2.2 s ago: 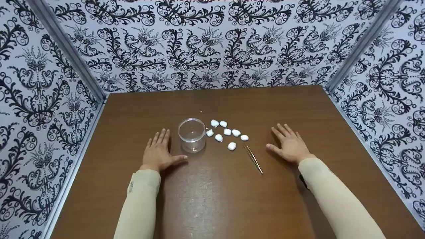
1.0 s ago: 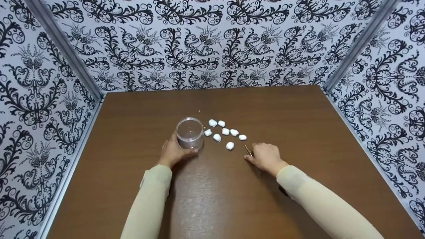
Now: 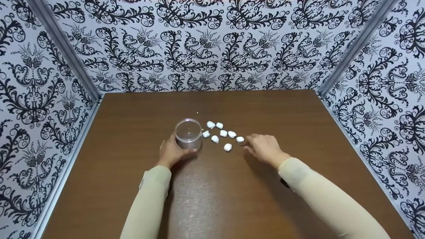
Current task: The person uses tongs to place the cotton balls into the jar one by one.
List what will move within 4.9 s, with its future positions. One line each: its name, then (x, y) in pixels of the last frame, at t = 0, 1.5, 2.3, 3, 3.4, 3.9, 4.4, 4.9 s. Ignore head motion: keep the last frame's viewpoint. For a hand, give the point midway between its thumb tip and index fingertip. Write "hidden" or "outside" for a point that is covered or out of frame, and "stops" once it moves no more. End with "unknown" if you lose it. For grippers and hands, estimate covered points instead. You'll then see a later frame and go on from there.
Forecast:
metal tongs: (248, 145) (243, 138) (205, 128) (206, 128) (246, 129) (256, 138) (253, 139) (252, 140)
white cotton ball: (228, 147) (229, 139) (192, 128) (197, 145) stops
right hand: (248, 149) (246, 142) (210, 131) (215, 130) (246, 132) (259, 141) (256, 143) (255, 144)

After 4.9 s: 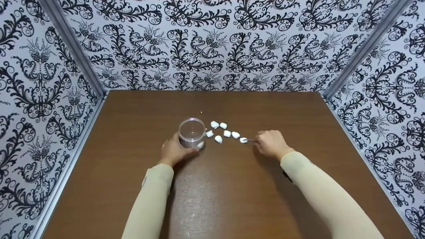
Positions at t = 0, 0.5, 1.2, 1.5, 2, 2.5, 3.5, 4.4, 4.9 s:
metal tongs: (256, 141) (259, 140) (258, 138) (254, 134) (226, 122) (210, 129) (246, 128) (250, 135) (248, 137)
white cotton ball: (244, 140) (246, 139) (245, 137) (241, 133) (213, 121) (197, 130) (190, 147) stops
right hand: (258, 145) (261, 143) (261, 141) (257, 137) (229, 125) (214, 133) (245, 131) (254, 139) (250, 141)

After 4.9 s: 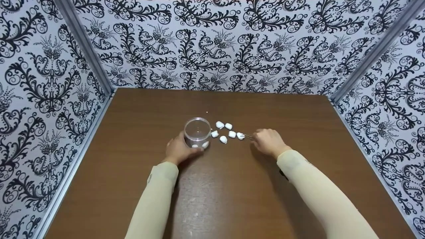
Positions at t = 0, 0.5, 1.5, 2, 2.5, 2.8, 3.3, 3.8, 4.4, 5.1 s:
metal tongs: (253, 138) (252, 138) (257, 137) (259, 137) (249, 129) (236, 123) (216, 126) (216, 128) (243, 129) (246, 134)
white cotton ball: (240, 136) (241, 136) (244, 134) (246, 134) (236, 126) (221, 120) (203, 125) (197, 142) stops
right hand: (255, 143) (255, 144) (259, 141) (262, 140) (252, 132) (238, 126) (220, 129) (217, 131) (244, 132) (249, 139)

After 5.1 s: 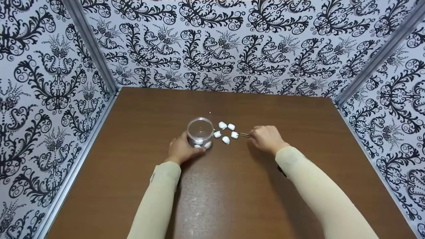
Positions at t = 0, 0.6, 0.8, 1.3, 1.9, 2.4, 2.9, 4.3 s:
metal tongs: (249, 135) (247, 137) (247, 136) (252, 133) (244, 126) (225, 124) (220, 128) (245, 136)
white cotton ball: (234, 135) (235, 135) (234, 134) (240, 132) (230, 124) (211, 122) (207, 127) (210, 138)
right hand: (252, 140) (248, 141) (250, 140) (257, 138) (247, 130) (228, 128) (225, 132) (246, 138)

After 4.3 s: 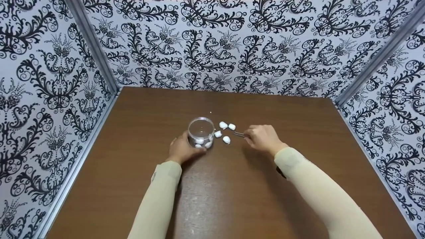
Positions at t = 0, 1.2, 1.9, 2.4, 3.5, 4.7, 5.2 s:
metal tongs: (246, 135) (241, 139) (239, 139) (239, 140) (240, 126) (224, 128) (235, 126)
white cotton ball: (226, 139) (226, 139) (226, 139) (226, 140) (227, 124) (205, 136) (205, 136)
right hand: (247, 138) (245, 142) (242, 143) (242, 144) (242, 129) (226, 131) (238, 130)

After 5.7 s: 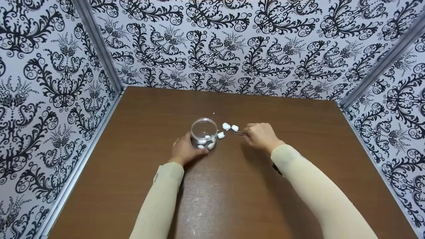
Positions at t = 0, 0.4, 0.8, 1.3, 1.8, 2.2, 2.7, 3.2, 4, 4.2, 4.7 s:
metal tongs: (243, 133) (241, 135) (235, 135) (233, 135) (235, 135) (242, 130) (236, 120) (223, 128) (225, 129) (236, 126) (248, 127)
white cotton ball: (220, 135) (220, 135) (220, 135) (221, 135) (222, 134) (230, 130) (222, 119) (209, 127) (206, 144) stops
right hand: (246, 137) (243, 138) (238, 138) (235, 138) (239, 138) (245, 133) (240, 124) (227, 131) (229, 132) (235, 128) (250, 130)

